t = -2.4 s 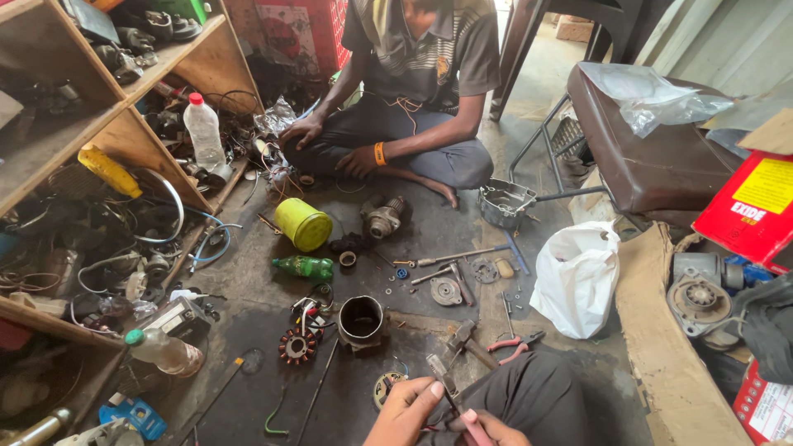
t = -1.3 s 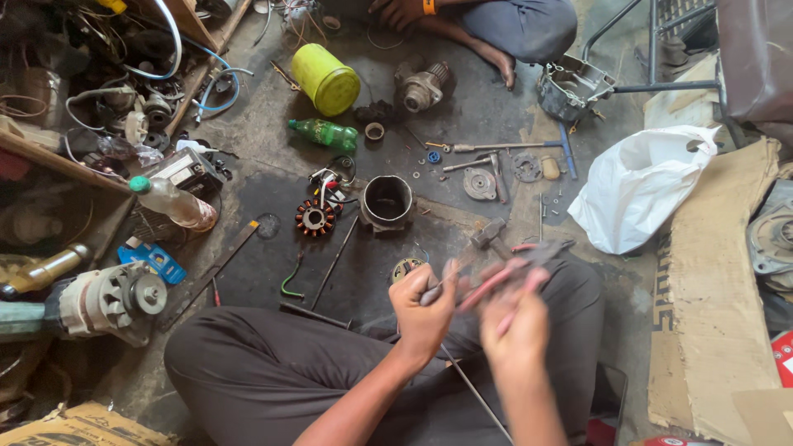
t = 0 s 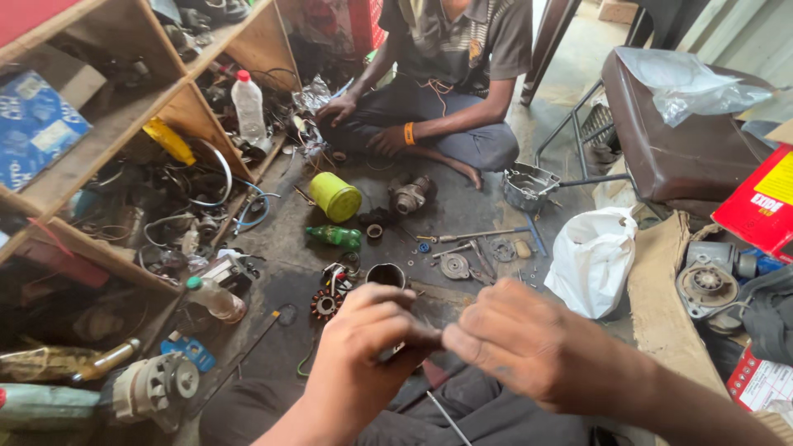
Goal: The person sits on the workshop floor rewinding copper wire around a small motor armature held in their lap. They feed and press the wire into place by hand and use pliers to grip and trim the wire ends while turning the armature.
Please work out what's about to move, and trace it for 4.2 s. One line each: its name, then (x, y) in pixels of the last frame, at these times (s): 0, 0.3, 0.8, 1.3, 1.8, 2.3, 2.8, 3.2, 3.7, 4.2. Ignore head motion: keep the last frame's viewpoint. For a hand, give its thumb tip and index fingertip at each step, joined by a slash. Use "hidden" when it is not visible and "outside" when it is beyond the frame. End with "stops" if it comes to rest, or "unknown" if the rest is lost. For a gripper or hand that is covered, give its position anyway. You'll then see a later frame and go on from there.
small coil with copper wire and red lead: (415, 339) (378, 323) (407, 303) (400, 291) (398, 288) (389, 302) (415, 310) (427, 315) (436, 320) (459, 337)
left hand: (428, 354)/(429, 335) (413, 330)/(410, 311) (427, 311)/(406, 301) (403, 301)/(412, 277) (408, 304)/(408, 285) (407, 298)/(390, 291) (422, 310)/(427, 290) (442, 321)/(437, 304) (445, 322)/(438, 313) (446, 344)/(460, 319)
right hand: (487, 372)/(455, 334) (455, 339)/(424, 305) (481, 315)/(443, 283) (462, 303)/(425, 270) (467, 305)/(439, 273) (470, 312)/(442, 282) (473, 293)/(468, 278) (492, 294)/(491, 282) (498, 310)/(501, 291) (502, 319)/(505, 302)

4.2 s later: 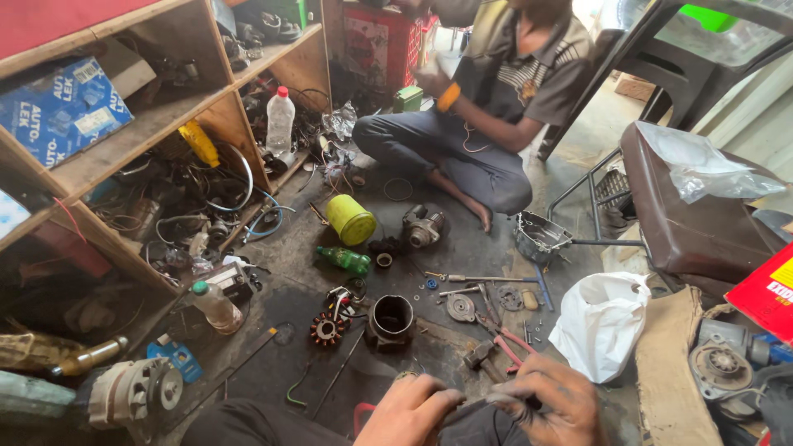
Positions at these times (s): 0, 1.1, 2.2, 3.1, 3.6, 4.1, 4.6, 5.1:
small coil with copper wire and red lead: (454, 415) (448, 402) (450, 411) (466, 420) (470, 414) outside (431, 412) (436, 401)
left hand: (438, 418)/(455, 396) (453, 393)/(453, 389) (474, 420)/(461, 401) (487, 428)/(468, 411) (476, 411)/(479, 403) outside (442, 413)/(438, 412) (444, 407)/(435, 389)
right hand: (497, 406)/(503, 388) (514, 406)/(523, 392) (537, 409)/(548, 398) (561, 416)/(569, 405) (545, 414)/(555, 406) (532, 444)/(539, 443) (468, 418)/(467, 391) (444, 393)/(444, 389)

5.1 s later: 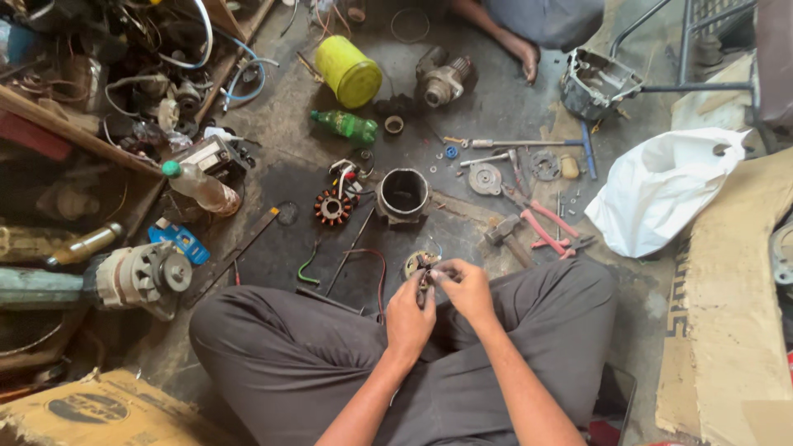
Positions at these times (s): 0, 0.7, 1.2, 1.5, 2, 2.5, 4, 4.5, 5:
small coil with copper wire and red lead: (424, 281) (427, 279) (436, 280) (437, 282) (433, 284) (432, 274) (442, 277) (439, 278) (434, 281)
left hand: (431, 289)/(422, 271) (434, 290)/(425, 266) (435, 289)/(429, 267) (438, 288)/(433, 264) (436, 295)/(429, 270) (433, 278)/(429, 266) (431, 294)/(438, 275) stops
right hand: (435, 272)/(436, 268) (438, 277)/(437, 269) (440, 280)/(438, 273) (444, 279)/(443, 273) (459, 290)/(454, 292) (446, 279)/(442, 269) (447, 293)/(447, 274) (457, 291)/(456, 274) (445, 297)/(447, 290)

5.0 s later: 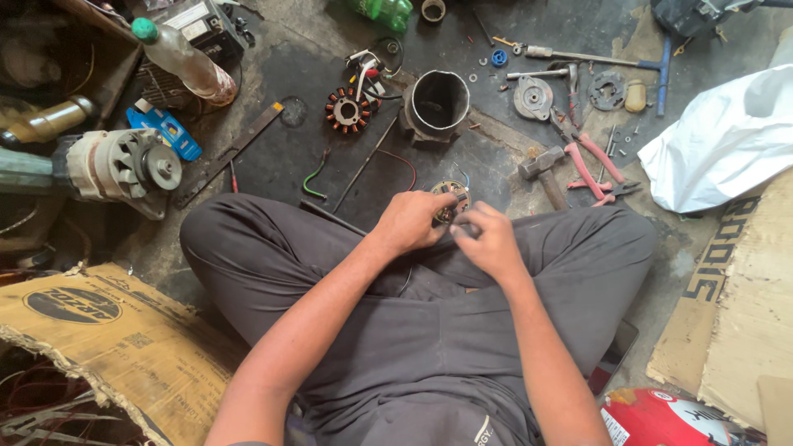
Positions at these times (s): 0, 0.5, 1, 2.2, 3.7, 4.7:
round motor armature plate: (450, 201) (447, 202) (448, 201) (455, 186) (474, 190) (472, 187)
left hand: (446, 225)/(453, 204) (441, 222)/(455, 201) (444, 222)/(450, 203) (452, 207)/(464, 177) (482, 206)/(477, 194) (467, 208)/(479, 185)
right hand: (457, 231)/(460, 223) (458, 224)/(460, 213) (460, 209)/(462, 207) (467, 186)/(466, 182) (478, 221)/(471, 219) (488, 204)/(501, 177)

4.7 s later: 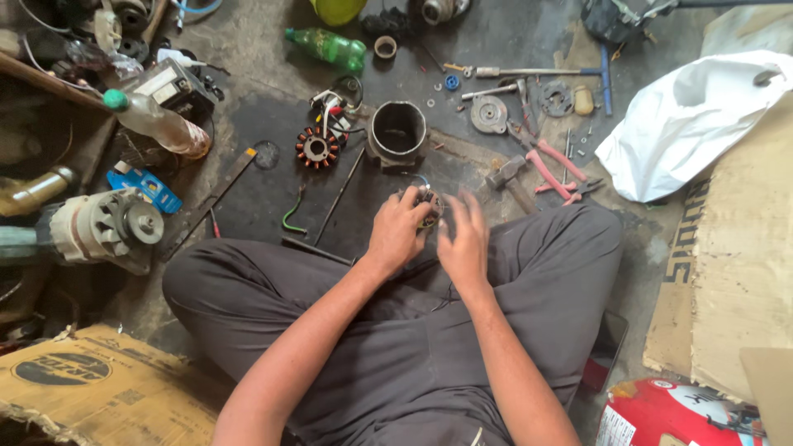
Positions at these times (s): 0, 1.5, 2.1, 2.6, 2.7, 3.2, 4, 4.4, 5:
right hand: (444, 222)/(451, 195) (443, 217)/(439, 226) (441, 231)/(460, 202) (441, 221)/(442, 213) (438, 226)/(441, 213) (439, 205)/(441, 216) (452, 234)/(448, 216) (451, 225)/(453, 220) (453, 215)/(452, 217)

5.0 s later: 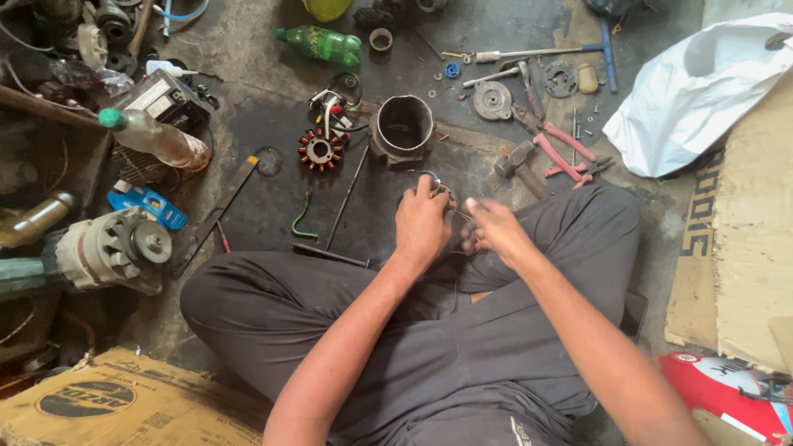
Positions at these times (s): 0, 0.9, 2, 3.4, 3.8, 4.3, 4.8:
right hand: (467, 207)/(465, 208) (468, 206)/(471, 201) (459, 203)/(461, 215) (458, 210)/(461, 205) (468, 220)/(462, 202) (454, 203)/(455, 210) (460, 224)/(465, 198)

